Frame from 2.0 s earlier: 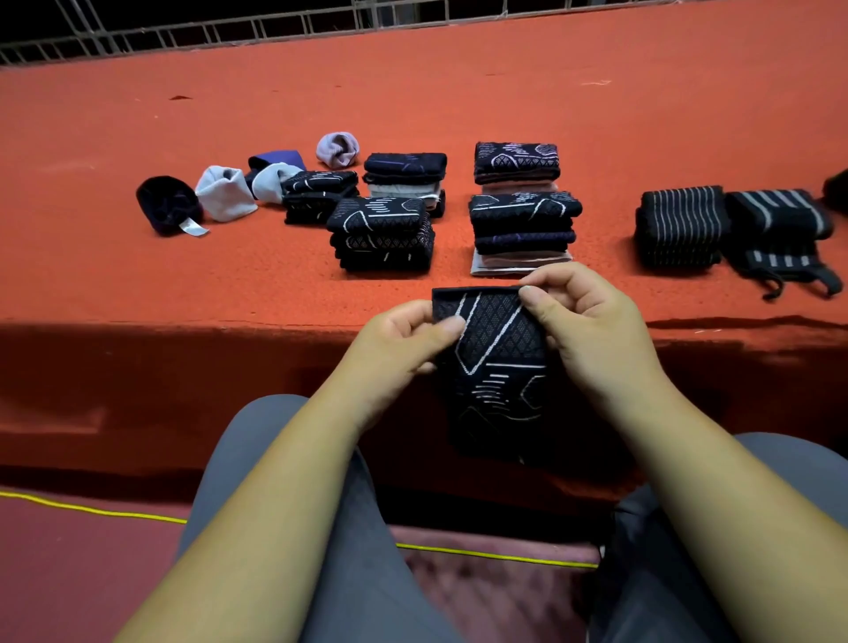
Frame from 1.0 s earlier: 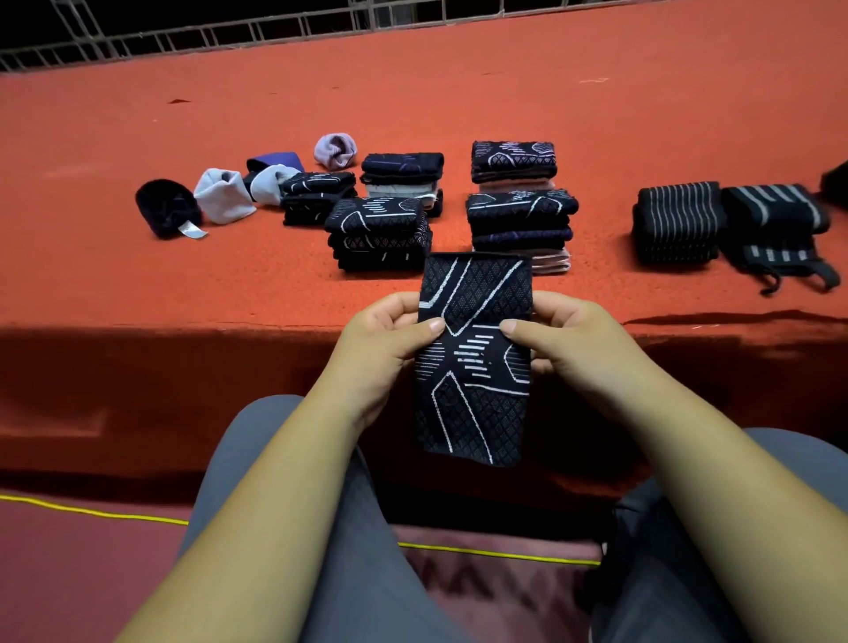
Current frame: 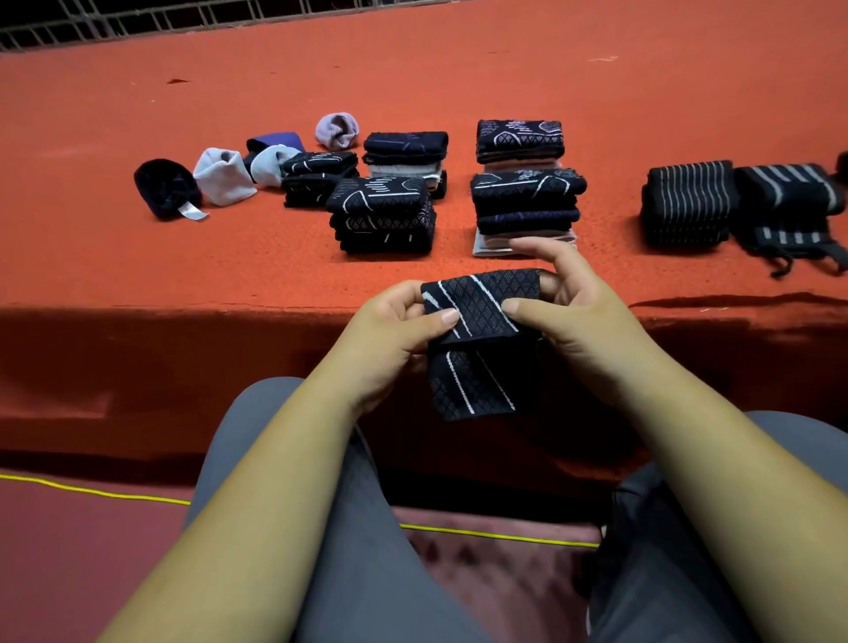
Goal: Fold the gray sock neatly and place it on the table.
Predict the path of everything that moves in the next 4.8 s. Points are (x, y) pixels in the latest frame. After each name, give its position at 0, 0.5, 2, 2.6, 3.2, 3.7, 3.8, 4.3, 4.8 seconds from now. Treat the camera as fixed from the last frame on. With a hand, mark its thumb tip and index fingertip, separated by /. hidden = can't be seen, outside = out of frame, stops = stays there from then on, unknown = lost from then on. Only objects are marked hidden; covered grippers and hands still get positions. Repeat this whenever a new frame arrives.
dark gray sock with white pattern: (478, 335) (470, 330) (459, 291) (401, 242) (284, 184) (287, 114) (299, 120) (318, 147) (313, 151)
left hand: (453, 318)/(453, 303) (435, 300)/(436, 290) (423, 288)/(421, 281) (378, 274)/(380, 260) (269, 213)/(261, 201) (270, 135)/(273, 135) (281, 137)/(283, 136) (291, 151)/(290, 159) (210, 202)/(219, 210)
right hand: (507, 311)/(507, 259) (501, 311)/(490, 286) (497, 293)/(491, 275) (446, 258)/(438, 229) (379, 236)/(368, 229) (381, 248)/(366, 249) (380, 251)/(366, 252) (379, 255)/(366, 257) (351, 256)/(344, 256)

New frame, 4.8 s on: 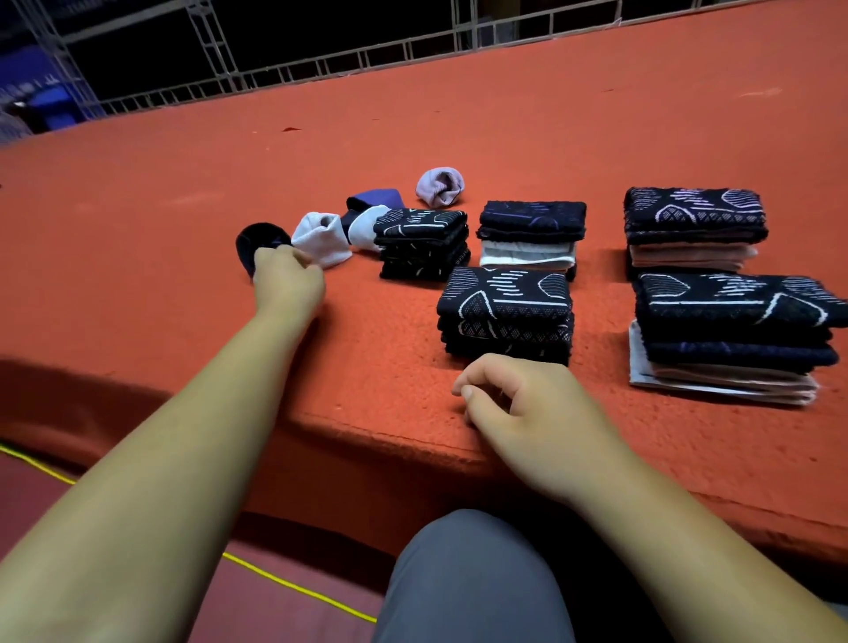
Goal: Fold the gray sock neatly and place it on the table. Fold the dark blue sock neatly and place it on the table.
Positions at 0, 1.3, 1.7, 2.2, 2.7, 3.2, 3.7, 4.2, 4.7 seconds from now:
dark blue sock with purple pattern: (261, 244) (367, 321) (508, 403) (626, 475) (642, 461) (600, 490) (571, 472) (680, 535) (656, 608)
left hand: (305, 277)/(313, 283) (340, 350)/(325, 313) (513, 488)/(492, 475) (691, 596)/(660, 574) (481, 444)/(518, 444) (459, 433)/(471, 446) (420, 414)/(411, 420) (708, 626)/(677, 589) (618, 555)/(633, 544)
right hand: (468, 388)/(457, 384) (482, 406)/(468, 405) (561, 429)/(559, 462) (693, 500)/(696, 529) outside (803, 490)/(756, 475) (807, 544)/(749, 457) (767, 535)/(709, 468) (732, 575)/(724, 577)

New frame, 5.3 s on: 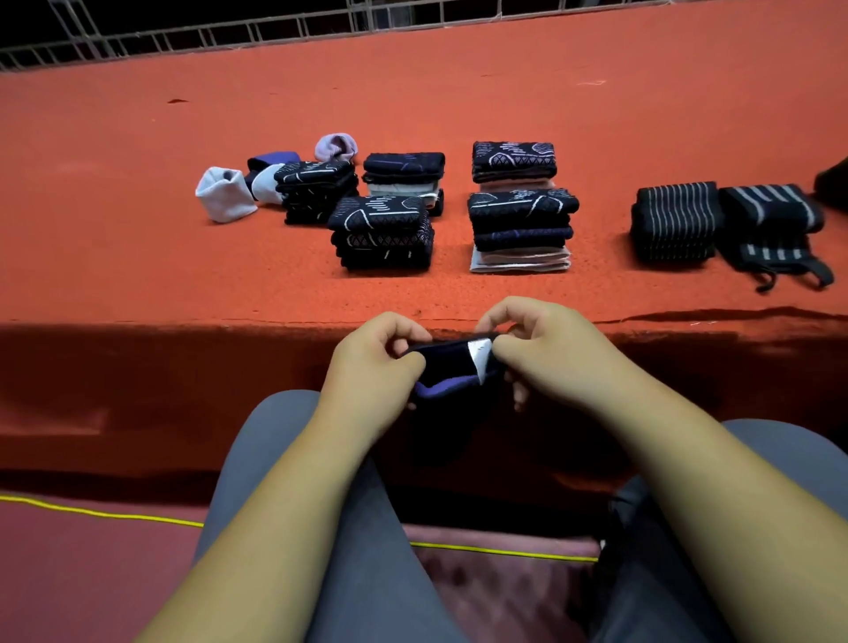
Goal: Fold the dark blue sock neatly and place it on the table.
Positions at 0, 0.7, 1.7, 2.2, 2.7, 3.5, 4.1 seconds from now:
dark blue sock with purple pattern: (452, 384) (447, 400) (460, 416) (454, 402) (435, 374) (456, 379) (455, 365)
left hand: (409, 363)/(430, 342) (392, 355)/(430, 352) (399, 377)/(441, 389) (413, 368)/(407, 358) (393, 327)/(392, 297) (416, 323)/(432, 311) (409, 342)/(416, 323)
right hand: (503, 348)/(482, 343) (495, 355)/(469, 353) (504, 352)/(476, 351) (503, 331)/(492, 330) (485, 340)/(491, 340) (483, 337)/(476, 341) (490, 336)/(473, 320)

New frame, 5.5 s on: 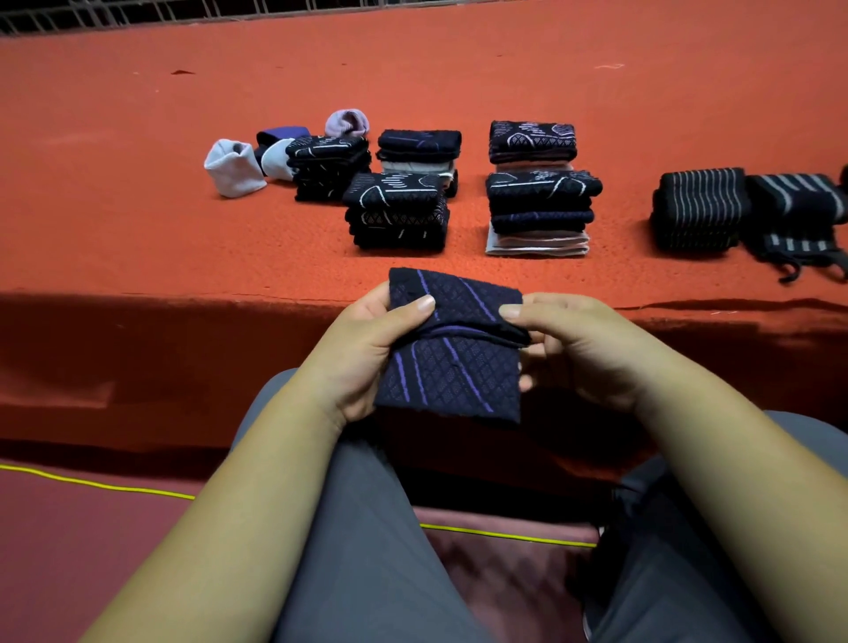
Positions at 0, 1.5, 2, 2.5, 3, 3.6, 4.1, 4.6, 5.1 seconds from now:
dark blue sock with purple pattern: (453, 345) (463, 325) (456, 315) (416, 284) (350, 264) (273, 218) (308, 228) stops
left hand: (431, 309)/(441, 297) (427, 319)/(438, 314) (428, 318)/(432, 297) (389, 299)/(387, 279) (333, 290)/(323, 267) (251, 239)/(250, 225) (284, 238)/(277, 233) (257, 207)/(252, 207) (243, 196)/(245, 177)
right hand: (499, 313)/(485, 326) (503, 314)/(504, 300) (495, 319)/(479, 279) (461, 284)/(477, 269) (405, 275)/(406, 255) (339, 250)/(321, 237) (339, 256)/(327, 255) stops

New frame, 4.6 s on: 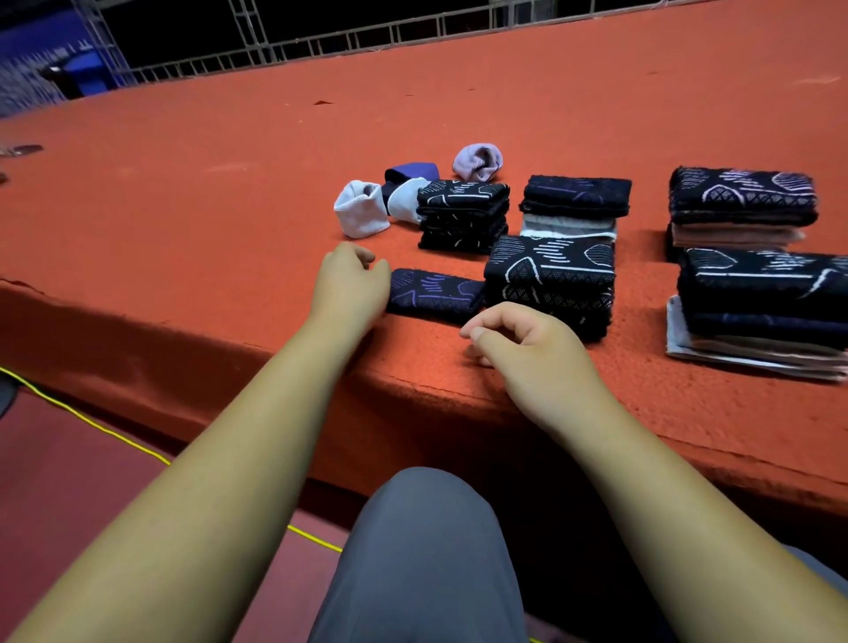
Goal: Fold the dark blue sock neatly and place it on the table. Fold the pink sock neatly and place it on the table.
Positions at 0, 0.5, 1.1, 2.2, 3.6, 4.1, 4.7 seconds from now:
pale pink sock: (360, 208) (368, 203) (357, 215) (729, 404) (700, 435) (725, 588) (727, 559)
left hand: (383, 265)/(377, 262) (367, 243)/(371, 221) (339, 230)/(344, 220) (651, 419)/(672, 390) (485, 350)/(497, 342) (667, 408)/(674, 419) (650, 443)/(646, 428)
right hand: (477, 334)/(463, 334) (472, 332)/(463, 336) (476, 340)/(465, 343) (766, 414)/(792, 414) outside (705, 505)/(701, 490) (756, 462)/(719, 463)

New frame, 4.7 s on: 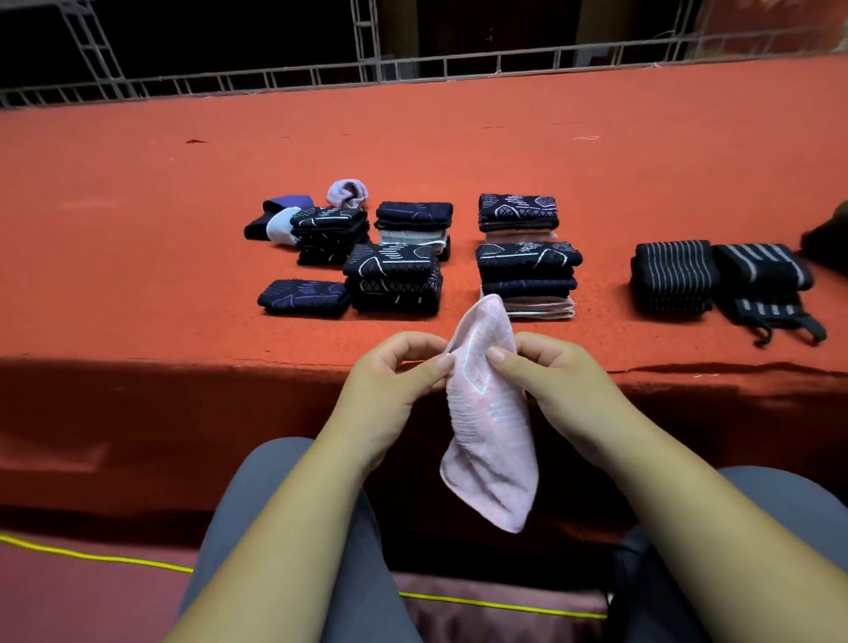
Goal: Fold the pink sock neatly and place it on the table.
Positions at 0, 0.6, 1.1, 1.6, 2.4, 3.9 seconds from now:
pale pink sock: (489, 414) (489, 427) (470, 404) (473, 407) (497, 379) (480, 394)
left hand: (448, 360)/(447, 353) (397, 326)/(401, 323) (434, 350)/(432, 328) (440, 342)/(458, 332) (469, 382)/(469, 358) (443, 355)/(460, 339)
right hand: (496, 353)/(482, 361) (495, 374)/(465, 352) (482, 366)/(468, 332) (480, 354)/(500, 361) (528, 326)/(519, 324) (509, 345)/(497, 341)

